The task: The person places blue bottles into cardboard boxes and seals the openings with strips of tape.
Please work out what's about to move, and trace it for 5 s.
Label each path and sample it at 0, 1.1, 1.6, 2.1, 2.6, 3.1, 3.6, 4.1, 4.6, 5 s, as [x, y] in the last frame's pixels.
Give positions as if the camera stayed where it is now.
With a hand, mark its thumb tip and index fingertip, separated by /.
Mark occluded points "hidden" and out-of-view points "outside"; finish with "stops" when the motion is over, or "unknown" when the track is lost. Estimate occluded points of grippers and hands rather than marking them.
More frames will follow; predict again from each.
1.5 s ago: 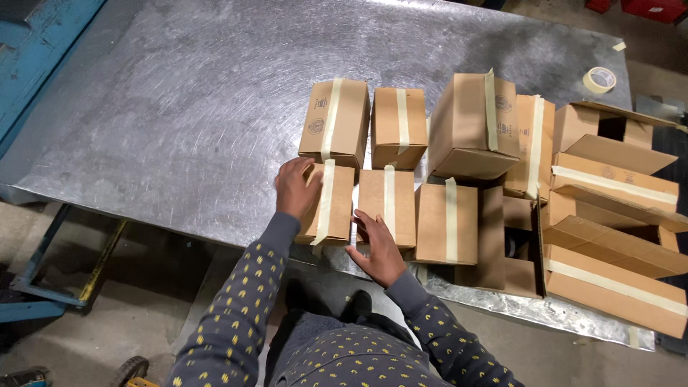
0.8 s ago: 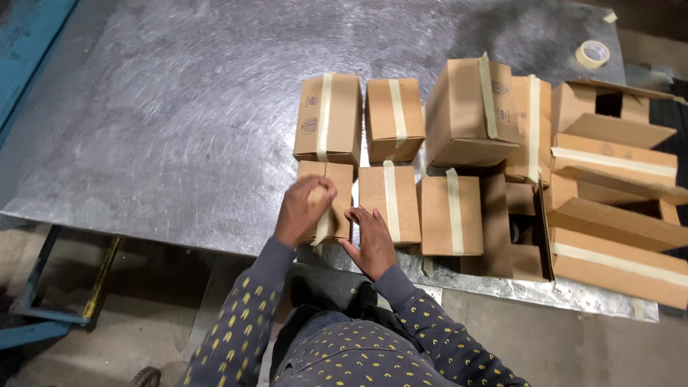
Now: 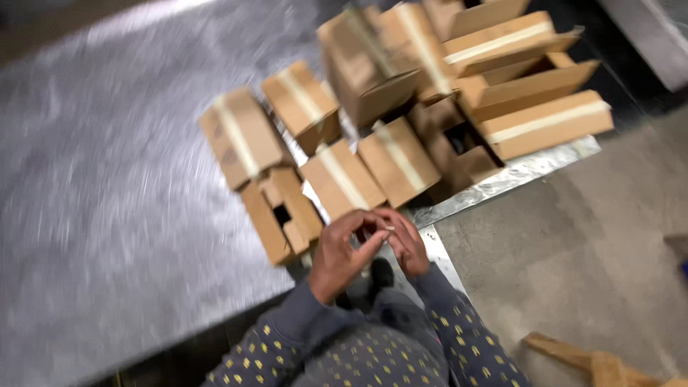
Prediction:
strip of masking tape: [385, 229] [588, 219] [585, 182] [573, 171] [569, 172] [562, 160] stops
left hand: [388, 234]/[387, 227] [589, 199]/[583, 196] [582, 159]/[577, 159] [573, 150]/[570, 148] [569, 152]/[570, 149] [559, 168]/[560, 152] [514, 233]/[517, 223] [393, 236]/[394, 224] [320, 152]/[306, 141] [321, 144]/[315, 132]
right hand: [389, 228]/[369, 212] [576, 235]/[572, 236] [577, 204]/[575, 207] [565, 190]/[562, 192] [560, 194]/[558, 196] [545, 227]/[547, 227] [493, 240]/[490, 238] [412, 240]/[410, 238] [361, 214]/[362, 195] [359, 208]/[363, 181]

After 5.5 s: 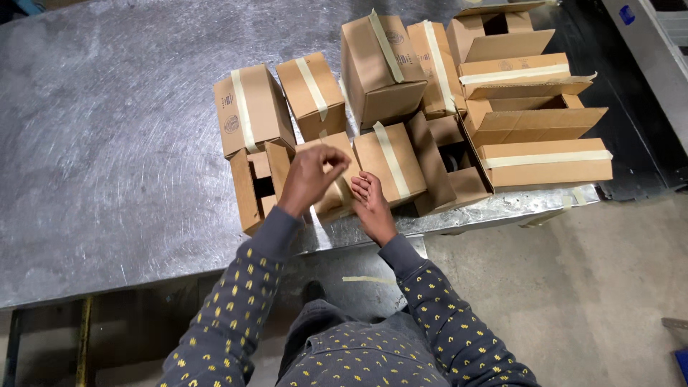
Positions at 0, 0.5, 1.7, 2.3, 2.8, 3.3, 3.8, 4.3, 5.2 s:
strip of masking tape: [342, 185] [419, 282] [541, 252] [544, 225] [542, 223] [538, 228] [542, 229] [545, 213] [545, 213]
left hand: [344, 168]/[346, 162] [422, 279]/[425, 275] [561, 227]/[558, 222] [560, 205]/[556, 202] [558, 202]/[555, 199] [553, 205]/[544, 197] [541, 200]/[539, 195] [531, 249]/[545, 242] [484, 195]/[478, 192]
right hand: [352, 201]/[361, 172] [376, 216]/[370, 188] [540, 265]/[537, 265] [541, 242]/[539, 243] [538, 238]/[535, 239] [530, 247]/[529, 248] [515, 275]/[515, 277] [498, 266]/[497, 264] [483, 206]/[486, 187]

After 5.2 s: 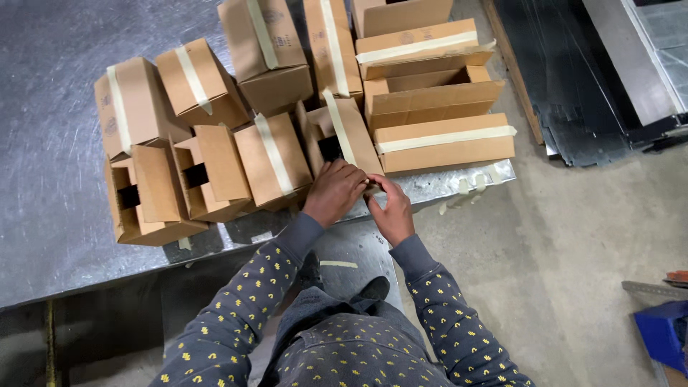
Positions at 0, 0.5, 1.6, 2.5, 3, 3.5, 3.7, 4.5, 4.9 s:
strip of masking tape: [339, 127] [332, 115] [453, 206] [444, 207] [442, 207] [443, 210] [440, 215] [438, 197] [438, 197]
left hand: [367, 183]/[363, 180] [341, 119]/[338, 120] [454, 191]/[470, 190] [444, 198]/[446, 196] [434, 206]/[446, 197] [433, 208]/[449, 191] [433, 210]/[448, 190] [400, 227]/[408, 217] [273, 158]/[267, 144]
right hand: [367, 195]/[368, 175] [365, 195]/[367, 173] [426, 217]/[441, 198] [440, 214]/[429, 224] [435, 204]/[426, 215] [432, 220]/[423, 228] [426, 235]/[419, 240] [400, 251]/[399, 250] [344, 231]/[341, 225]

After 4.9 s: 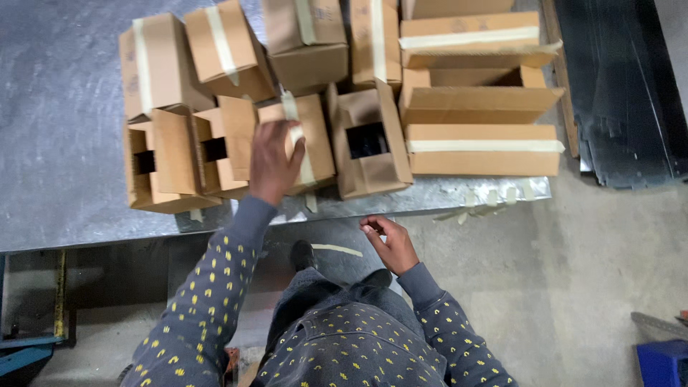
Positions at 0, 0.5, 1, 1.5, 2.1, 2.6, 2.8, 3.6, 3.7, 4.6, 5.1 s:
strip of masking tape: [299, 140] [302, 141] [295, 157] [314, 192] [386, 250] [431, 251] [440, 231] [439, 211] [439, 210] [443, 208] hidden
left hand: [302, 141]/[298, 126] [287, 100]/[283, 100] [293, 144]/[293, 143] [318, 194]/[319, 194] [386, 256]/[387, 252] [445, 232]/[446, 230] [452, 212]/[452, 212] [448, 194]/[445, 190] [450, 193]/[446, 187] [448, 190]/[443, 189] [472, 198]/[479, 191]
right hand: [365, 227]/[362, 220] [302, 199]/[306, 176] [315, 187]/[322, 163] [321, 197]/[322, 189] [369, 249]/[371, 244] [431, 254]/[433, 254] [434, 239]/[437, 239] [436, 224]/[437, 224] [436, 224]/[437, 223] [443, 245]/[447, 244] [550, 171]/[547, 173]

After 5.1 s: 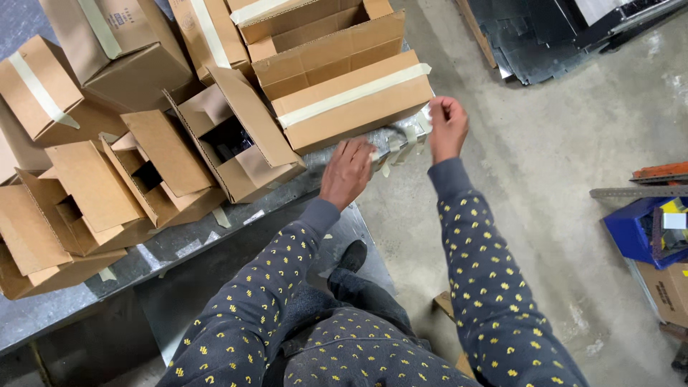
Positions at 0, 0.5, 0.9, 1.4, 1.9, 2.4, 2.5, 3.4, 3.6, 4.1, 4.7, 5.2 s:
long strip of masking tape: [354, 96] [359, 95] [355, 93] [332, 77] [269, 100] [250, 197] [263, 190] [251, 244] [312, 262] [333, 228] [340, 177] [338, 189]
left hand: [367, 158]/[371, 148] [369, 143]/[375, 119] [367, 144]/[374, 116] [362, 147]/[371, 118] [386, 185]/[392, 164] [287, 185]/[276, 162] [267, 176]/[266, 153] [311, 133]/[316, 133] [334, 225]/[349, 214] [335, 202]/[337, 199] [330, 178]/[326, 170] [330, 186]/[333, 174]
right hand: [434, 102]/[432, 105] [430, 68]/[432, 71] [424, 58]/[426, 58] [380, 25]/[385, 26] [341, 84]/[351, 79] [309, 216]/[323, 208] [300, 231]/[316, 222] [298, 290]/[303, 287] [327, 261]/[333, 252] [335, 208]/[339, 191] [343, 187]/[345, 190] [340, 191]/[341, 196]

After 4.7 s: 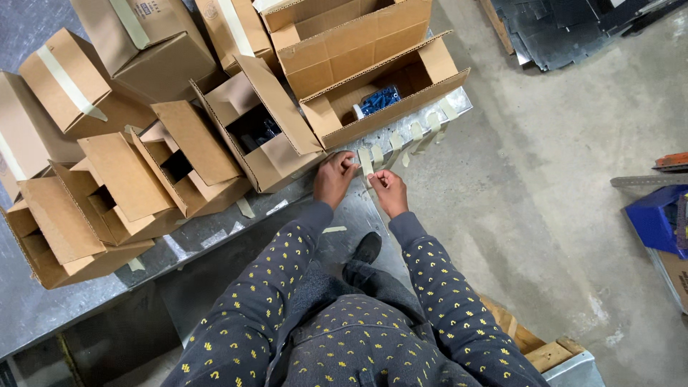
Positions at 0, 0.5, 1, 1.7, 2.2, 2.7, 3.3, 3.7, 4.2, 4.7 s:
long strip of masking tape: [367, 167] [365, 178] [367, 184] [367, 192] [365, 172] [365, 172] [365, 172] hidden hidden hidden
left hand: [358, 167]/[354, 159] [359, 175]/[362, 164] [361, 180]/[365, 164] [355, 187]/[366, 161] [332, 216]/[341, 195] [237, 259]/[239, 242] outside outside outside/[25, 205] [20, 186]/[45, 191]
right hand: [369, 177]/[371, 181] [365, 181]/[366, 186] [365, 182]/[366, 187] [377, 208]/[380, 206] [357, 225]/[356, 220] [297, 244]/[293, 238] [156, 286]/[153, 280] [55, 261]/[49, 256] outside [37, 167]/[46, 164]

